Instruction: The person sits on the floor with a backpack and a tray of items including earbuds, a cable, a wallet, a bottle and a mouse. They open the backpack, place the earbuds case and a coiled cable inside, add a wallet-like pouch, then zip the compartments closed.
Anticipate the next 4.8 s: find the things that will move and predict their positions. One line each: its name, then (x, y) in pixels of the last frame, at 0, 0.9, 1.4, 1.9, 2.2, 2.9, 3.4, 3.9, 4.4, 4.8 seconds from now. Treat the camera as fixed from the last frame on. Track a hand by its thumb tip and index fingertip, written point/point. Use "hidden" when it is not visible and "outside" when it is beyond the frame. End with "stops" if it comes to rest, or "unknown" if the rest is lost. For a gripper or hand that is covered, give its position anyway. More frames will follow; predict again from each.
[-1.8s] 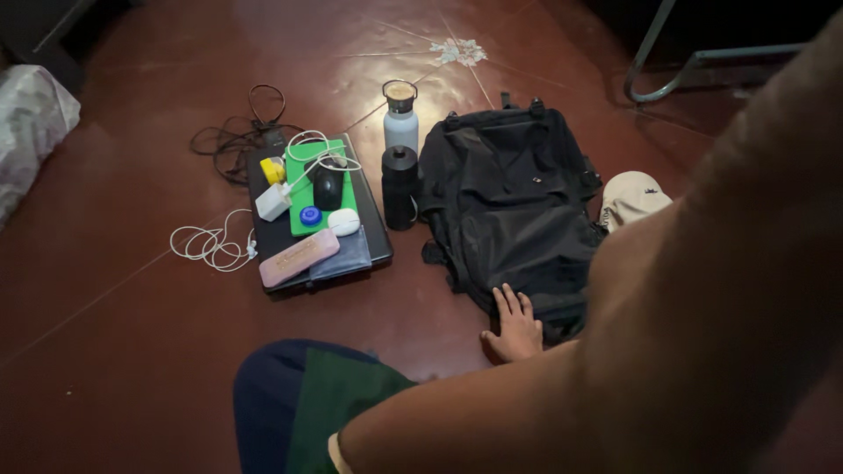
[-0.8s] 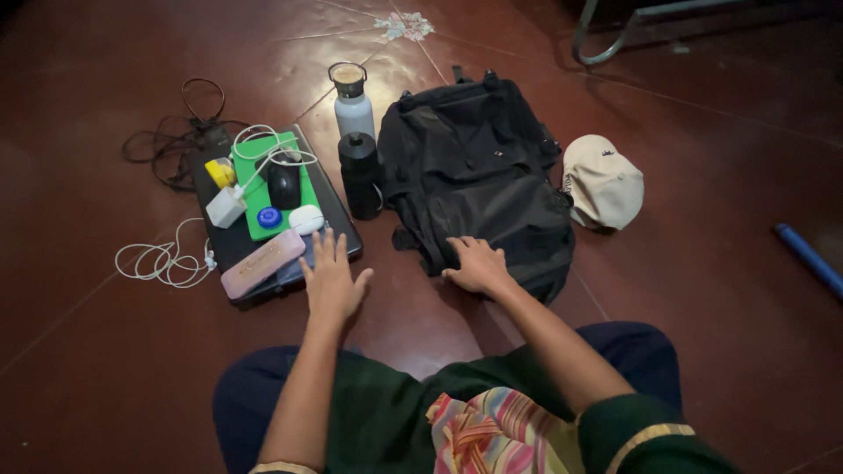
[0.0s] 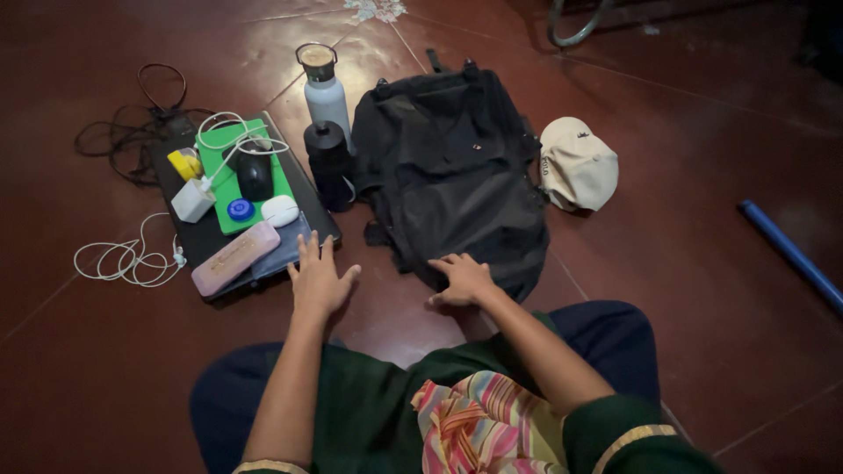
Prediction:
pink rectangular case: (236, 258) (236, 258) (236, 258) (241, 255) (246, 262) (244, 239) (244, 250) (233, 274) stops
left hand: (357, 269)/(328, 236) (350, 256)/(321, 225) (323, 236)/(294, 214) (274, 252)/(263, 221) (266, 258)/(252, 231) (264, 244)/(241, 211) (261, 240)/(205, 219) (299, 249)/(259, 216) (339, 281)/(330, 252) (348, 296)/(344, 274)
right hand: (432, 306)/(433, 261) (357, 247)/(355, 201) (337, 258)/(333, 218) (306, 263)/(300, 224) (306, 267)/(301, 226) (304, 247)/(305, 213) (353, 242)/(353, 216) (442, 279)/(447, 269) (442, 274)/(438, 270) (471, 231)/(466, 220)

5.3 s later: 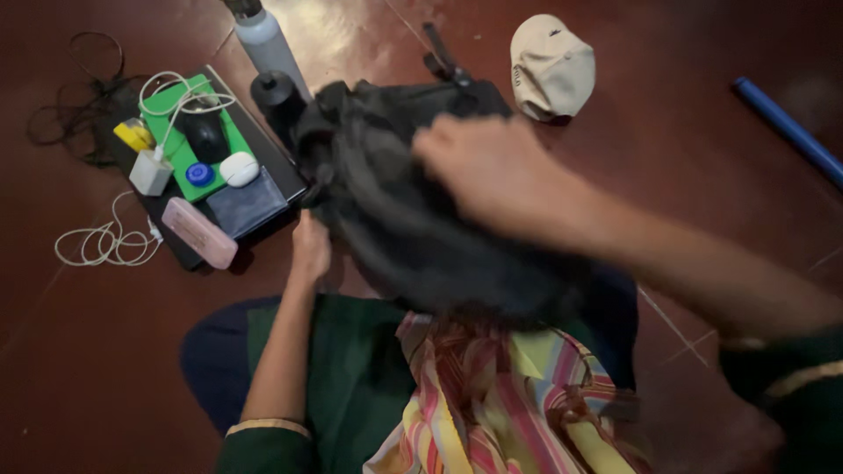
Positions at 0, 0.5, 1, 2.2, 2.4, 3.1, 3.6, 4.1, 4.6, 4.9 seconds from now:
black backpack: (441, 198) (447, 242) (452, 260) (444, 264) (444, 263) (444, 260) (436, 265) (441, 263) (439, 256) (435, 258)
left hand: (330, 220)/(326, 201) (263, 242)/(264, 210) (434, 241)/(437, 207) (422, 210)/(428, 188) (415, 207)/(429, 202) (458, 192)/(461, 176) (473, 171)/(469, 171) (458, 179)/(450, 181) (361, 189)/(357, 193) (353, 198)/(348, 204)
right hand: (452, 182)/(433, 157) (429, 397)/(425, 378) (444, 259)/(450, 256) (471, 193)/(474, 174) (473, 196)/(474, 189) (470, 167)/(476, 167) (474, 161)/(477, 164) (472, 167)/(481, 172) (470, 160)/(482, 174) (459, 165)/(471, 172)

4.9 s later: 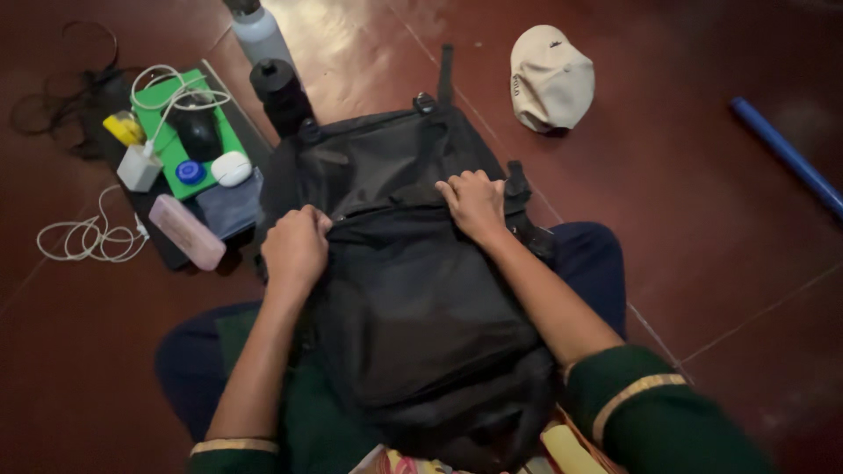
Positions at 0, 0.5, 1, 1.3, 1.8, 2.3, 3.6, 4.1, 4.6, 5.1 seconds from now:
left hand: (325, 219)/(321, 224) (329, 220)/(325, 227) (343, 228)/(335, 237) (336, 230)/(333, 230) (341, 229)/(342, 213) (344, 232)/(337, 222) (373, 223)/(347, 228) (331, 217)/(318, 224) (331, 212)/(321, 220) (333, 216)/(331, 216)
right hand: (436, 188)/(449, 194) (384, 233)/(389, 226) (348, 211)/(366, 228) (362, 221)/(358, 226) (366, 224)/(358, 232) (367, 227)/(358, 231) (372, 203)/(365, 225) (368, 205)/(377, 224) (373, 199)/(380, 215) (374, 192)/(387, 213)

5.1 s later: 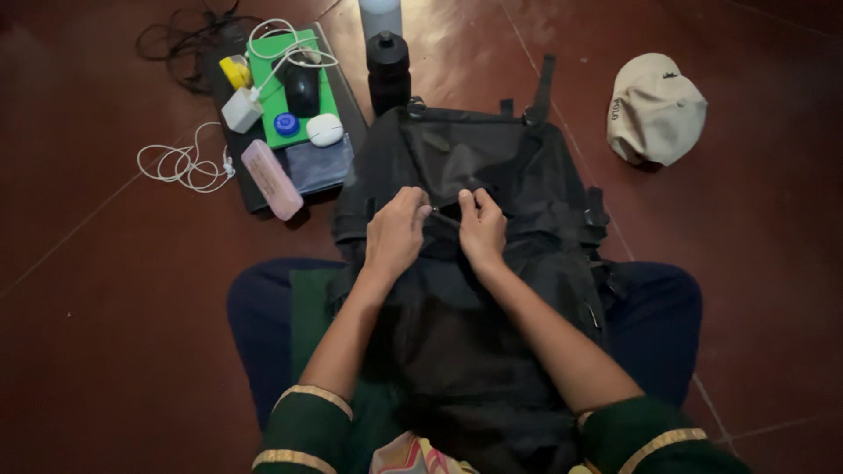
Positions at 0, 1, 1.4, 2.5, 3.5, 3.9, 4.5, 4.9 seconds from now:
black backpack: (477, 274) (473, 270) (483, 267) (510, 239) stops
white earbuds case: (324, 129) (324, 129) (324, 129) (324, 129) hidden hidden (317, 117) (353, 139)
left hand: (426, 206)/(424, 205) (412, 198)/(401, 199) (319, 157)/(303, 151) (289, 167)/(233, 155) (295, 139)/(259, 119) (289, 129)/(261, 106) (281, 124)/(251, 97) (315, 125)/(304, 113)
right hand: (464, 190)/(471, 213) (459, 197)/(462, 214) (443, 196)/(457, 207) (347, 229)/(353, 216) (314, 137)/(306, 115) (286, 107)/(280, 90) (300, 130)/(312, 88) (353, 115)/(351, 127)

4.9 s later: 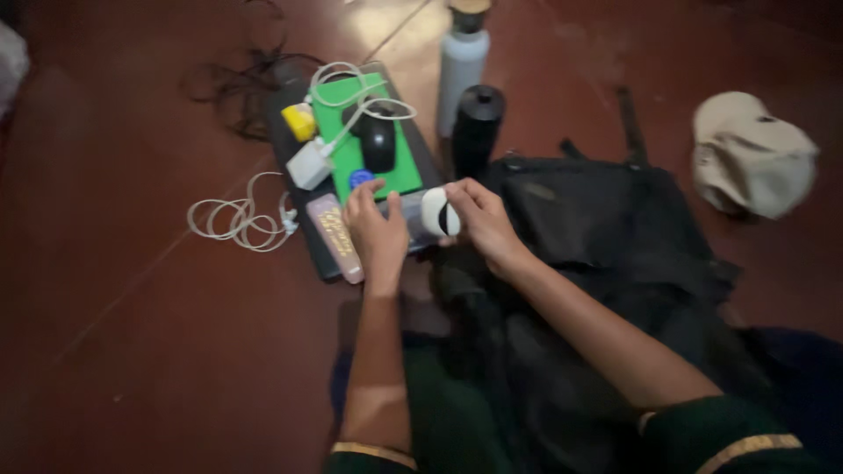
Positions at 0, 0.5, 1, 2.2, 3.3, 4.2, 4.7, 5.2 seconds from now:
white earbuds case: (440, 212) (554, 295) (575, 319) (551, 304) (574, 301) (560, 303) (562, 306) (553, 298)
white earbud: hidden hidden (591, 331) (570, 307) (598, 311) (617, 314) (604, 323) (640, 304)
white earbud: hidden hidden (570, 312) (545, 305) (567, 304) (564, 305) (569, 308) (631, 297)
left hand: (396, 196)/(384, 183) (561, 303)/(555, 284) (568, 338)/(567, 303) (548, 321)/(530, 295) (578, 328)/(575, 284) (564, 329)/(567, 285) (564, 331)/(574, 290) (560, 325)/(531, 271)
right hand: (448, 191)/(441, 201) (579, 291)/(565, 263) (608, 300)/(591, 288) (581, 331)/(582, 303) (599, 320)/(603, 304) (596, 305)/(582, 294) (572, 312)/(573, 301) (658, 272)/(635, 286)

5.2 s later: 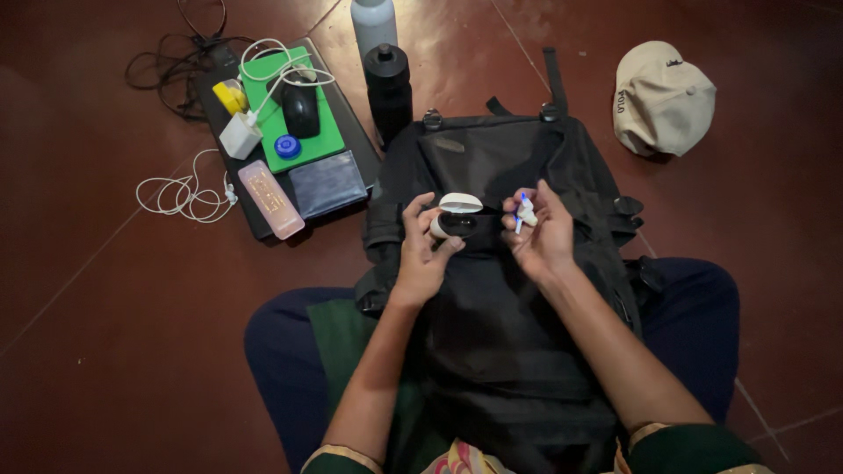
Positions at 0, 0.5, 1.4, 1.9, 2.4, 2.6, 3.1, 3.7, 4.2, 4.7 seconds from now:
white earbud: (529, 216) (498, 241) hidden hidden hidden hidden hidden (521, 209) (506, 218) hidden
white earbud: (522, 211) hidden hidden hidden hidden hidden (534, 228) (498, 207) (483, 215) (473, 219)
left hand: (461, 241)/(430, 194) (462, 242)/(433, 198) (457, 242)/(452, 211) (457, 243)/(448, 213) (452, 237)/(440, 211) (457, 240)/(442, 211) (460, 242)/(443, 208) (461, 250)/(449, 209) stops
right hand: (542, 185)/(523, 200) (479, 236)/(464, 213) (492, 230)/(479, 213) (488, 239)/(469, 221) (496, 238)/(470, 214) (492, 234)/(476, 214) (527, 211)/(523, 203) (501, 211)/(501, 196) (485, 221)/(488, 208) (474, 229)/(477, 211)

